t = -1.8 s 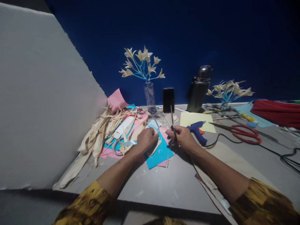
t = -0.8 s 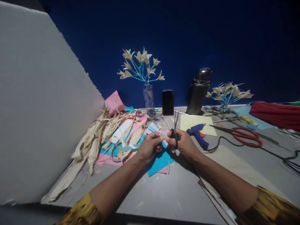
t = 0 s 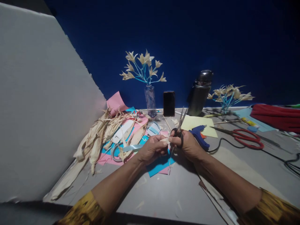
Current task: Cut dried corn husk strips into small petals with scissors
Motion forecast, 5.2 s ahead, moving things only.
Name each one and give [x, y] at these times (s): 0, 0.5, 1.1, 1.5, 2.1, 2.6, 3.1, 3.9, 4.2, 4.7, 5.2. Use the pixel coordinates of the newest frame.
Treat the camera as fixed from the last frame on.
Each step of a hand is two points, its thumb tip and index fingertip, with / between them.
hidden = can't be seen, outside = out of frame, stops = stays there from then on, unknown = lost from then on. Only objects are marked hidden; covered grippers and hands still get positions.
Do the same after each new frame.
left hand: [169, 144]/[165, 145] [170, 142]/[165, 145] [169, 144]/[164, 147] [167, 140]/[165, 142] [169, 144]/[164, 145] [163, 138]/[164, 140] [163, 140]/[164, 139] [168, 142]/[164, 143] [161, 140]/[156, 141] [167, 145]/[165, 147] [165, 142]/[162, 144]
right hand: [169, 139]/[171, 136] [167, 142]/[170, 138] [168, 142]/[171, 137] [168, 140]/[172, 137] [166, 144]/[171, 139] [169, 140]/[173, 136] [170, 137]/[174, 135] [167, 140]/[171, 138] [171, 136]/[174, 134] [166, 146]/[168, 140] [171, 140]/[171, 136]

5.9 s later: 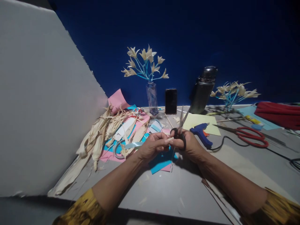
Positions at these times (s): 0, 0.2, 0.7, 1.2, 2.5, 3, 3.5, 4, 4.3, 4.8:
black-handled scissors: [180, 128] [182, 127] [182, 128] [181, 127] [167, 138] [167, 137] [167, 137] [168, 138] [168, 138] [181, 126]
small corn husk piece: [169, 141] [169, 142] [169, 143] [166, 137] [159, 126] [160, 126] [160, 126] [160, 126] [159, 126] [164, 134]
left hand: [170, 142]/[165, 144] [168, 144]/[163, 144] [171, 145]/[165, 146] [169, 139]/[165, 140] [162, 130]/[159, 127] [163, 131]/[160, 127] [163, 131]/[160, 127] [163, 131]/[159, 127] [162, 130]/[160, 128] [166, 135]/[163, 139]
right hand: [169, 143]/[171, 136] [171, 141]/[173, 136] [170, 144]/[173, 137] [169, 139]/[173, 135] [163, 146]/[165, 152] [164, 144]/[168, 153] [163, 144]/[171, 154] [163, 145]/[172, 154] [163, 144]/[173, 154] [169, 135]/[172, 133]

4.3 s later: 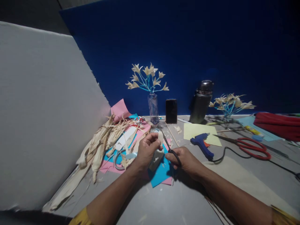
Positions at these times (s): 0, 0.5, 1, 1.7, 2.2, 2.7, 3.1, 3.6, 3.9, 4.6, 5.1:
black-handled scissors: [169, 148] [182, 137] [182, 138] [167, 151] [168, 153] [168, 153] [168, 153] [167, 152] [180, 139] [183, 136] [179, 140]
small corn husk piece: [160, 136] [165, 145] [165, 145] [154, 137] [154, 138] [153, 136] [152, 136] [153, 136] [162, 143] [170, 147] [167, 145]
left hand: [163, 141]/[161, 138] [167, 145]/[164, 149] [169, 146]/[165, 146] [159, 140]/[155, 140] [159, 140]/[155, 141] [158, 138]/[154, 140] [158, 137]/[154, 141] [158, 138]/[154, 140] [164, 143]/[160, 144] [170, 149]/[167, 150] [169, 147]/[165, 148]
right hand: [164, 155]/[174, 166] [170, 146]/[173, 144] [171, 146]/[175, 144] [166, 158]/[169, 171] [166, 167]/[175, 173] [167, 165]/[176, 173] [167, 165]/[177, 173] [165, 162]/[177, 173] [168, 150]/[171, 145] [173, 146]/[175, 141] [167, 150]/[171, 147]

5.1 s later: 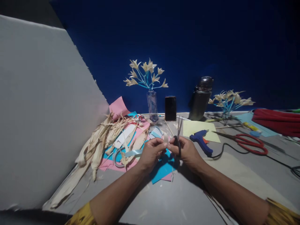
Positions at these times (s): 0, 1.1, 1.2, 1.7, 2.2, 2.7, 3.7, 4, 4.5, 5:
black-handled scissors: [178, 137] [167, 147] [167, 147] [167, 147] [167, 147] [167, 148] [181, 135] [181, 135] [176, 138] [166, 150]
small corn husk piece: [166, 142] [161, 139] [160, 139] [160, 139] [160, 139] [159, 139] [168, 144] [169, 144] [165, 144] [154, 138]
left hand: [169, 144]/[164, 145] [164, 140]/[159, 144] [164, 140]/[159, 144] [164, 140]/[159, 144] [163, 141]/[159, 143] [162, 142]/[159, 143] [170, 145]/[165, 147] [170, 146]/[166, 148] [165, 142]/[160, 144] [159, 136]/[154, 141]
right hand: [166, 148]/[170, 145] [163, 154]/[169, 163] [162, 154]/[169, 163] [163, 156]/[172, 165] [162, 158]/[173, 166] [163, 155]/[173, 167] [168, 146]/[173, 143] [170, 147]/[174, 143] [168, 149]/[171, 149] [161, 160]/[169, 166]

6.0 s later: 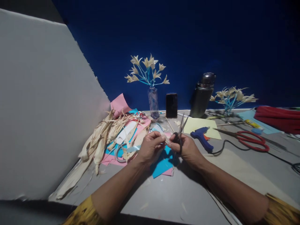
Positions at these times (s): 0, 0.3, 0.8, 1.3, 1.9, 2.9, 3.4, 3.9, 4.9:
black-handled scissors: [180, 134] [180, 134] [182, 131] [167, 143] [168, 143] [168, 144] [168, 144] [179, 133] [180, 133]
left hand: [167, 137]/[162, 139] [166, 137]/[164, 141] [171, 148]/[168, 147] [164, 137]/[161, 140] [165, 137]/[162, 140] [163, 136]/[160, 140] [163, 137]/[160, 141] [165, 142]/[164, 144] [171, 141]/[167, 142]
right hand: [166, 144]/[172, 140] [169, 146]/[172, 142] [172, 139]/[174, 138] [162, 148]/[169, 160] [163, 147]/[170, 161] [161, 149]/[171, 161] [162, 148]/[171, 161] [168, 141]/[171, 141] [168, 142]/[173, 140]

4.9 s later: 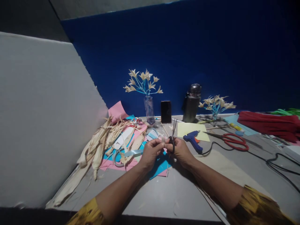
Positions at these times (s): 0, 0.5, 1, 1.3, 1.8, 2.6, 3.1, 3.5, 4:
black-handled scissors: [172, 136] [174, 135] [175, 134] [176, 133] [179, 130] [176, 132] stops
small corn husk piece: [163, 141] [164, 142] [165, 142] [166, 141] [162, 139] [170, 146] [167, 149] [167, 147] [163, 140]
left hand: [165, 143]/[162, 145] [166, 143]/[163, 146] [169, 145]/[166, 148] [168, 144]/[165, 146] [164, 141]/[160, 142] [170, 144]/[166, 147] [168, 149]/[165, 150] [167, 146]/[165, 149] [164, 142]/[160, 142]
right hand: [162, 145]/[167, 143] [163, 144]/[167, 140] [165, 143]/[168, 141] [165, 141]/[169, 139] [169, 136]/[172, 137] [168, 143]/[170, 142] [168, 144]/[169, 142] [165, 147]/[167, 143] [167, 141]/[169, 139]

